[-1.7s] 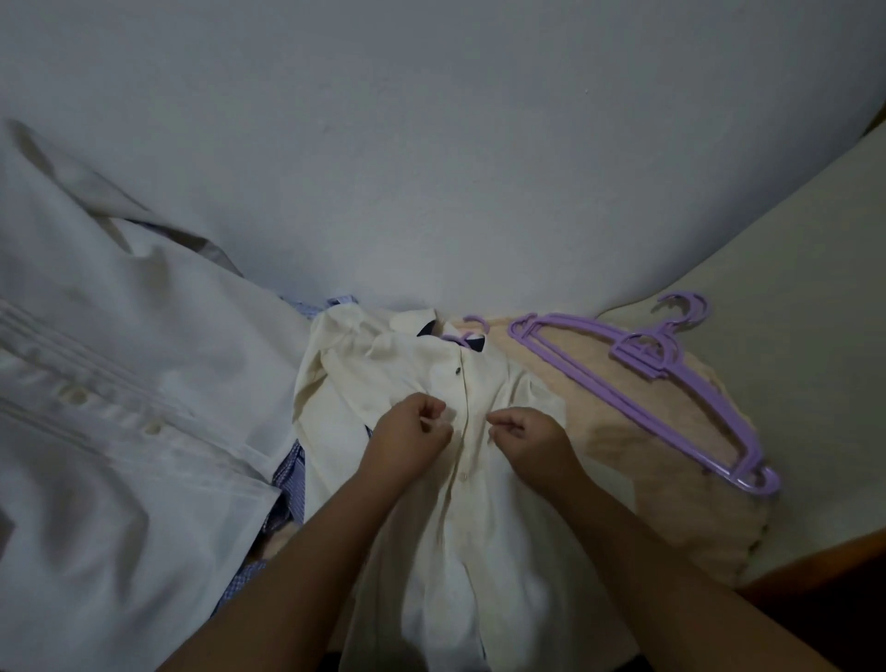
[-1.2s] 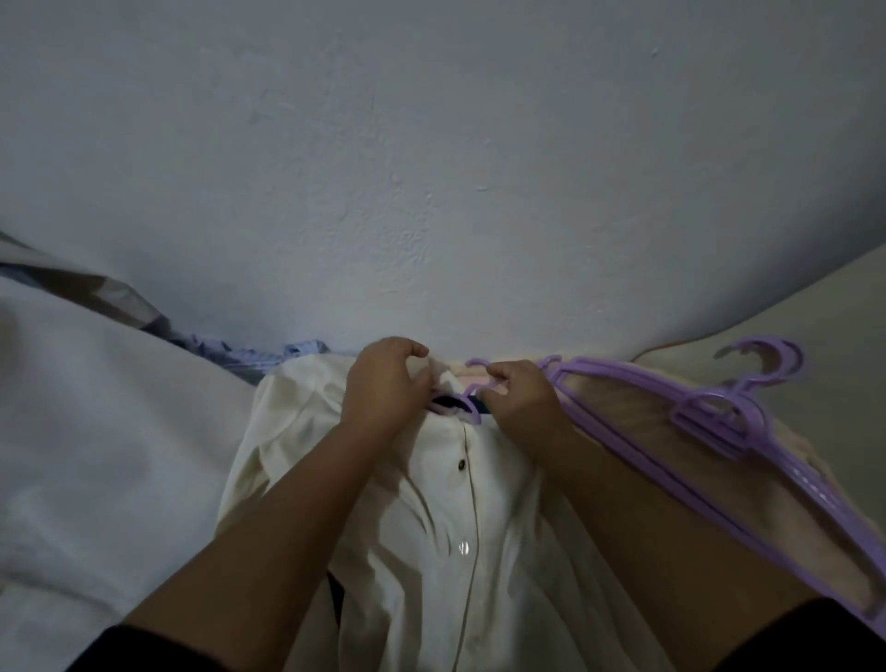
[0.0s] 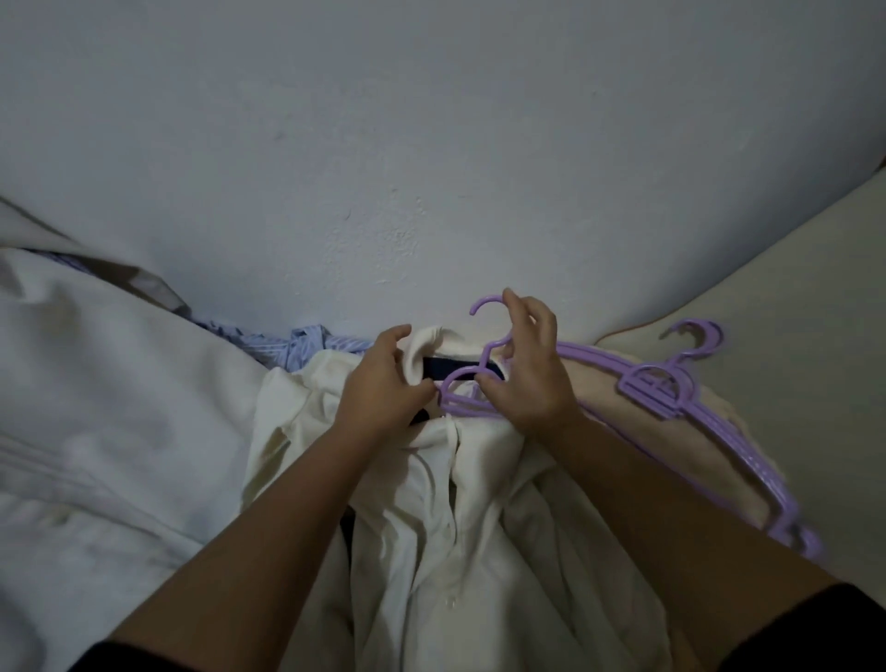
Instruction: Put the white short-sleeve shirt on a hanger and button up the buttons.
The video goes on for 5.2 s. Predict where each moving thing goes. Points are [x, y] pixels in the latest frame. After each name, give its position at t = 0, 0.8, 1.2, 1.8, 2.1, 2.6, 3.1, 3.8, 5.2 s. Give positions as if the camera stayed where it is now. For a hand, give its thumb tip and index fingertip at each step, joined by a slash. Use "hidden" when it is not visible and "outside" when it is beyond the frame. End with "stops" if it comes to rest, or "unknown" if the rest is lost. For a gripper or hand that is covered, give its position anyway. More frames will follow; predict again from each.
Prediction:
cream white shirt with navy trim: [457, 547] [462, 574] [464, 583] [466, 580] [464, 575] [463, 562] [461, 564] [463, 570] hidden
purple plastic hanger: [471, 399] [483, 429] [487, 434] [491, 433] [490, 430] [483, 428] [483, 419] [483, 421] hidden
left hand: [431, 381]/[411, 326] [428, 370]/[430, 391] [417, 383]/[427, 387] [419, 389]/[452, 406] [425, 395]/[454, 404] [434, 399]/[438, 395] [422, 376]/[427, 387] [427, 391]/[427, 383] unknown
right hand: [475, 376]/[500, 294] [527, 380]/[533, 364] [514, 411]/[508, 409] [549, 398]/[530, 403] [551, 403]/[524, 406] [528, 390]/[507, 401] [529, 386]/[521, 392] [513, 411]/[504, 377] unknown

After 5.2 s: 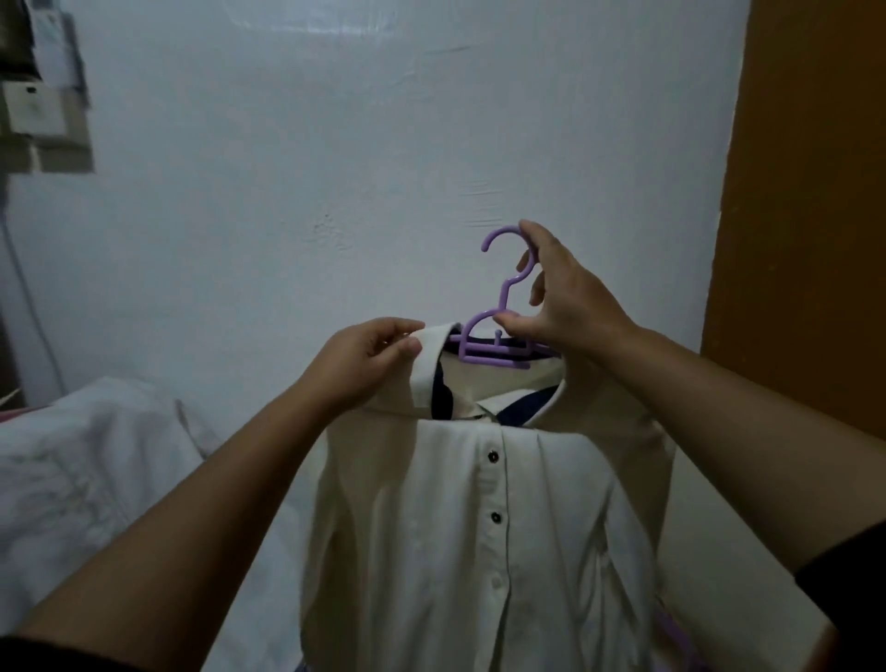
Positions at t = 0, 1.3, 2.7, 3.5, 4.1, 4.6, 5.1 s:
cream white shirt with navy trim: [487, 533] [498, 544] [455, 475] [481, 467] [421, 477] [221, 490] [57, 561]
purple plastic hanger: [496, 352] [509, 317] [446, 242] [471, 228] [417, 214] [140, 256] outside
left hand: [415, 339]/[423, 328] [434, 300]/[427, 311] [372, 215]/[368, 232] [395, 319]/[371, 221] [312, 326]/[310, 212] [95, 357]/[33, 252] outside
right hand: [491, 316]/[516, 222] [507, 278]/[550, 159] [613, 265]/[605, 273] [587, 321]/[618, 238] [527, 291]/[550, 231] [276, 380]/[301, 332] [56, 470]/[90, 420]

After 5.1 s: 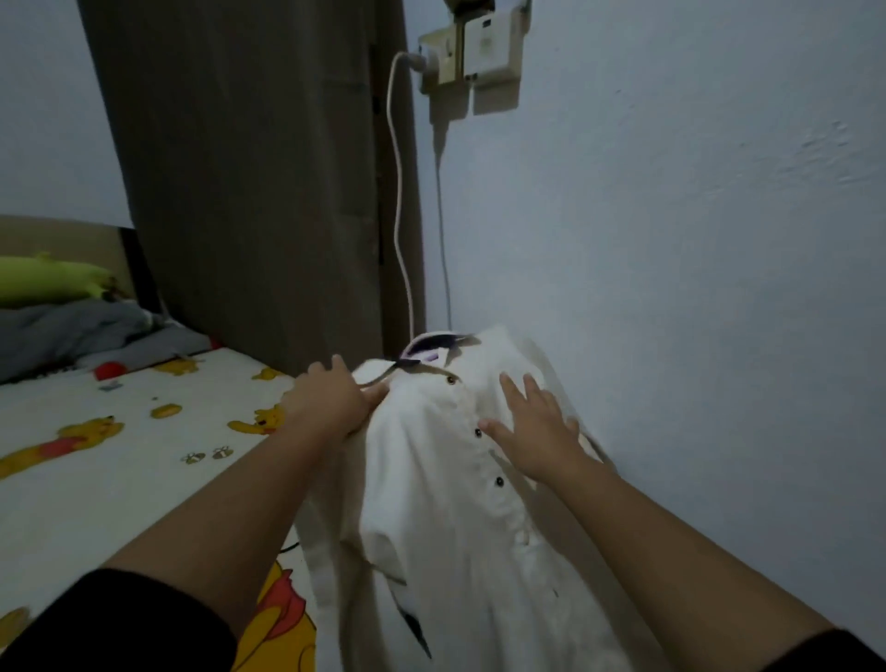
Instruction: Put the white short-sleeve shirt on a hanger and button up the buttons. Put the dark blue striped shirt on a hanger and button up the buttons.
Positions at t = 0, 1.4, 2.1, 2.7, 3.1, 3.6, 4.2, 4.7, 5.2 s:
cream white shirt with navy trim: [485, 513] [481, 536] [550, 588] stops
purple plastic hanger: [429, 356] [452, 366] hidden hidden hidden hidden hidden hidden hidden
left hand: [388, 382]/[333, 358] outside/[736, 623] outside/[723, 643] outside outside outside outside outside outside
right hand: [482, 415]/[503, 370] outside/[794, 671] outside outside outside outside outside outside outside

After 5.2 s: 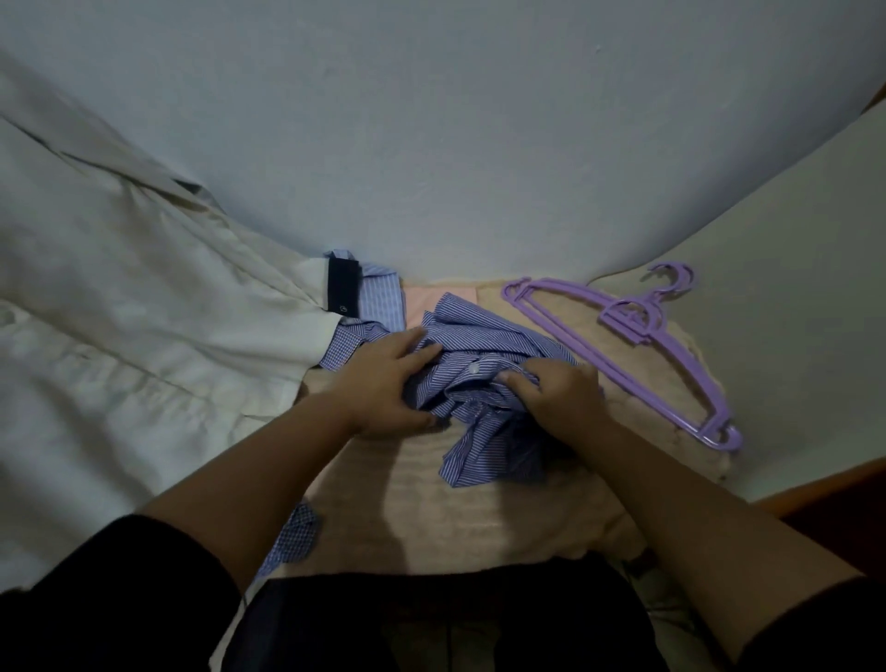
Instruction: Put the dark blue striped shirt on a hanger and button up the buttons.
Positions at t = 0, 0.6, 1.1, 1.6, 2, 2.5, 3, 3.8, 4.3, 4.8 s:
dark blue striped shirt: [482, 388] [477, 392] [496, 362] [479, 377] [476, 376] [529, 384] [574, 403] [500, 439] [525, 436] [530, 423]
left hand: [447, 420]/[437, 339] [465, 451]/[463, 360] [438, 320]/[435, 311] [412, 388]/[434, 353] [431, 381]/[454, 344] [503, 282]/[511, 279] [535, 287]/[534, 302] [434, 445]/[438, 445] [469, 459]/[480, 439] [498, 457]/[499, 388]
right hand: [501, 370]/[527, 395] [530, 419]/[542, 418] [547, 337]/[568, 330] [493, 412]/[502, 390] [487, 370]/[482, 374] [570, 262]/[557, 271] [658, 242]/[639, 251] [514, 409]/[506, 402] [606, 439]/[577, 424] [515, 444]/[519, 423]

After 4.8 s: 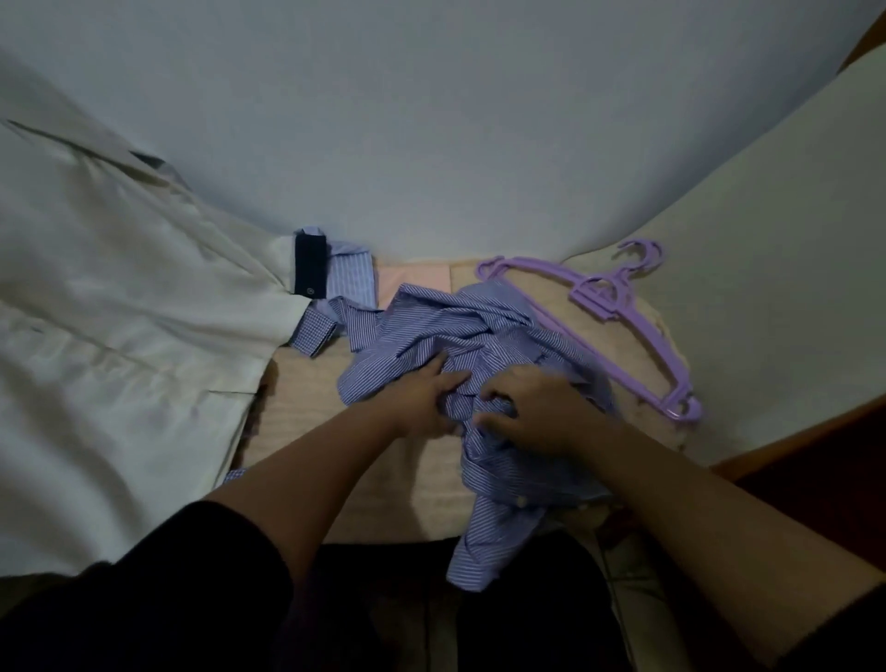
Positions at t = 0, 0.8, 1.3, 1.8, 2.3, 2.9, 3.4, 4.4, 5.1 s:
dark blue striped shirt: [491, 395] [511, 399] [480, 380] [457, 404] [417, 389] [463, 274] hidden hidden [401, 373]
left hand: [463, 430]/[467, 364] [474, 426]/[489, 414] [459, 330]/[464, 320] [413, 314]/[388, 205] [315, 133]/outside outside unknown
right hand: [475, 415]/[483, 396] [585, 382]/[565, 395] [466, 370]/[467, 359] [477, 295]/[454, 271] [420, 201]/[400, 142] outside unknown

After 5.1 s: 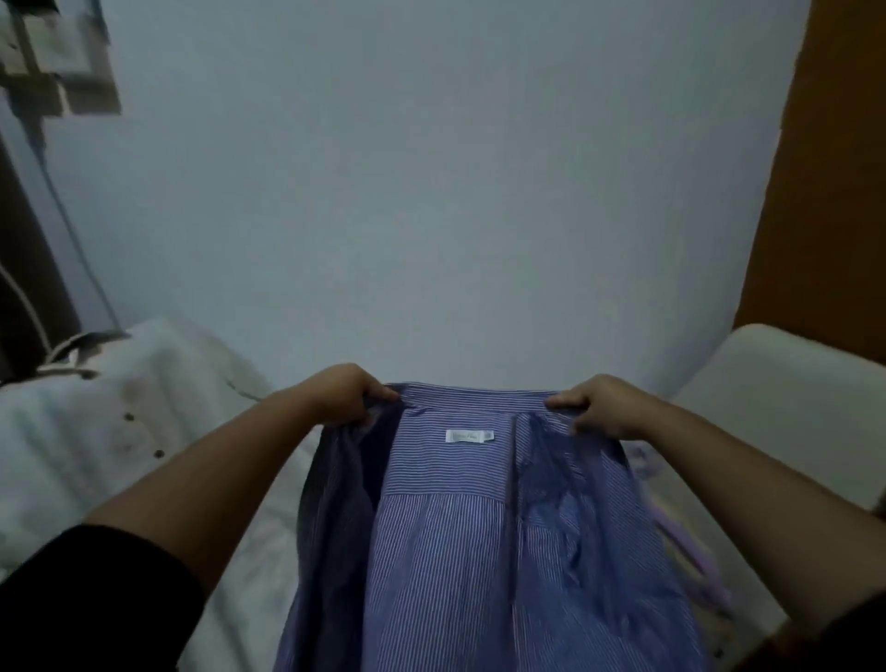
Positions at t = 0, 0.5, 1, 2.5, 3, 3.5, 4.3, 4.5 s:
dark blue striped shirt: [478, 540] [483, 592] [476, 621] [500, 653] [500, 653] [479, 663] stops
purple plastic hanger: [678, 540] [678, 540] [678, 540] [630, 521] [549, 529] [521, 541] [474, 542] [474, 549]
left hand: [355, 415]/[396, 397] [399, 491]/[424, 480] [426, 516]/[426, 502] [540, 555]/[524, 515] [465, 535]/[437, 504] [405, 529]/[411, 518] [464, 561]/[448, 503] [473, 562]/[459, 496]
right hand: [573, 431]/[547, 403] [551, 502]/[529, 481] [529, 519]/[517, 501] [636, 568]/[656, 517] [570, 560]/[577, 504] [547, 559]/[546, 505] [500, 561]/[502, 504] [519, 525]/[527, 504]

